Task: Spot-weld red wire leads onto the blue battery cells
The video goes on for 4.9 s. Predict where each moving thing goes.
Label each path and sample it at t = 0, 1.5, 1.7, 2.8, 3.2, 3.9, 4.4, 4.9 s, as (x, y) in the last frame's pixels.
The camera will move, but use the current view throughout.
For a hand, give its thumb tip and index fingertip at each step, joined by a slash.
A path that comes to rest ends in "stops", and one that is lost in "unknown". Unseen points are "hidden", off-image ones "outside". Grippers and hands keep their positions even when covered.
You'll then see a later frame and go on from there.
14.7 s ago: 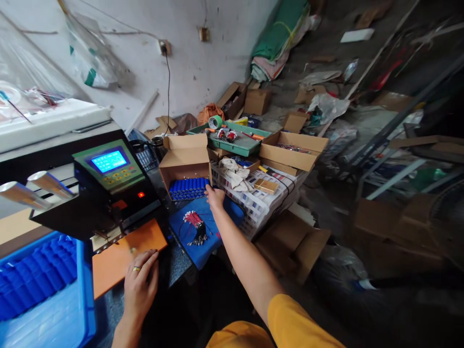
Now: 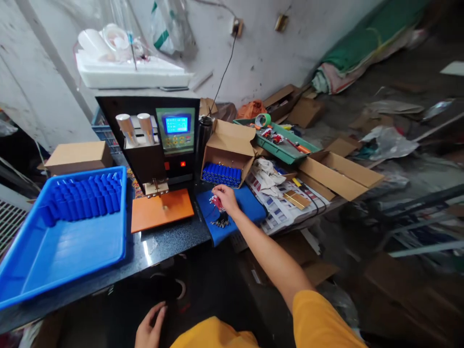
blue battery cell: hidden hidden hidden hidden hidden (63, 213) (159, 201) (162, 199)
thin red wire lead: (215, 196) (184, 225) (181, 224) (175, 230) (181, 210) (182, 211) (193, 208) (171, 195)
left hand: (166, 306)/(167, 302) (179, 229)/(180, 230) (176, 230)/(176, 232) (173, 236)/(172, 242) (90, 214)/(91, 206) (79, 212)/(70, 206) (166, 202)/(164, 200) (168, 202)/(167, 196)
right hand: (212, 190)/(213, 192) (186, 222)/(187, 225) (186, 219)/(184, 218) (171, 234)/(175, 236) (170, 214)/(173, 218) (174, 212)/(176, 217) (190, 205)/(190, 209) (171, 193)/(171, 198)

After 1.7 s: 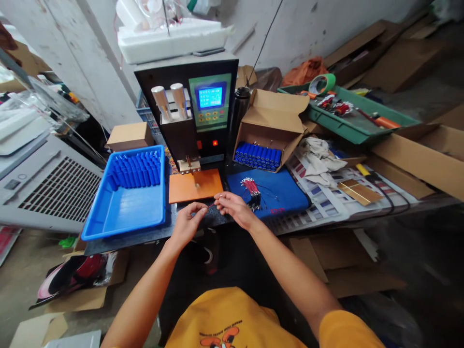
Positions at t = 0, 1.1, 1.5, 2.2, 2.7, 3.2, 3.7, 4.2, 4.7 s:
blue battery cell: hidden hidden hidden (121, 183) (191, 180) (194, 178) (192, 177) stops
thin red wire lead: (212, 203) (205, 208) (211, 190) (213, 192) (224, 189) (203, 175) (197, 173) hidden hidden
left hand: (206, 208)/(207, 210) (203, 214)/(203, 218) (139, 186)/(139, 180) (131, 184)/(125, 178) (198, 182)/(196, 180) (199, 182)/(199, 176) stops
right hand: (216, 199)/(214, 198) (202, 211)/(206, 213) (201, 193)/(204, 197) (206, 192)/(207, 196) (220, 186)/(221, 190) (203, 173)/(203, 178) (197, 173)/(196, 176) stops

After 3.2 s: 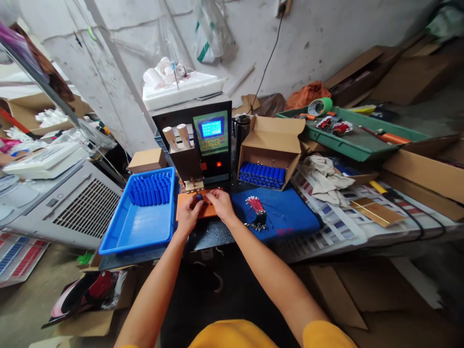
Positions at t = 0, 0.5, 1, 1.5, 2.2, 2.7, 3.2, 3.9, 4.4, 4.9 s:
left hand: (203, 200)/(203, 195) (201, 200)/(202, 194) (201, 200)/(200, 193) (201, 200)/(201, 193) (201, 200)/(201, 193) (201, 201)/(202, 196) (191, 209)/(193, 207) (197, 208)/(198, 212) (202, 212)/(206, 200) (199, 201)/(200, 201)
right hand: (206, 192)/(206, 197) (201, 192)/(200, 195) (199, 192)/(199, 194) (199, 192)/(199, 195) (199, 192)/(200, 194) (200, 194)/(207, 201) (203, 193)/(209, 201) (198, 208)/(199, 210) (207, 195)/(210, 201) (208, 192)/(211, 201)

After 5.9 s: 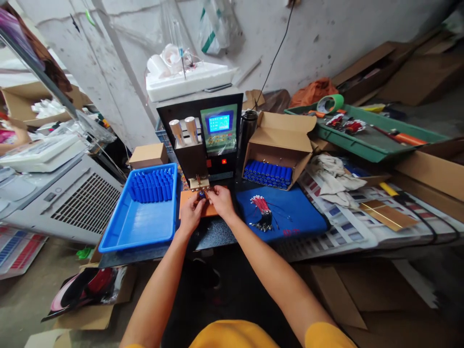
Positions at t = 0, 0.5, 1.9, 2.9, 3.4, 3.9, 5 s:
blue battery cell: (201, 194) (200, 194) (201, 196) (208, 207) (216, 199) (294, 179) (290, 177)
left hand: (204, 199)/(206, 193) (204, 199)/(206, 194) (204, 199)/(205, 194) (207, 211)/(208, 201) (208, 210)/(205, 197) (211, 212)/(210, 206) (211, 213)/(210, 207)
right hand: (206, 190)/(208, 195) (204, 190)/(206, 195) (206, 195)/(206, 199) (206, 210)/(208, 207) (217, 203)/(219, 207) (294, 176)/(282, 186) (296, 182)/(289, 172)

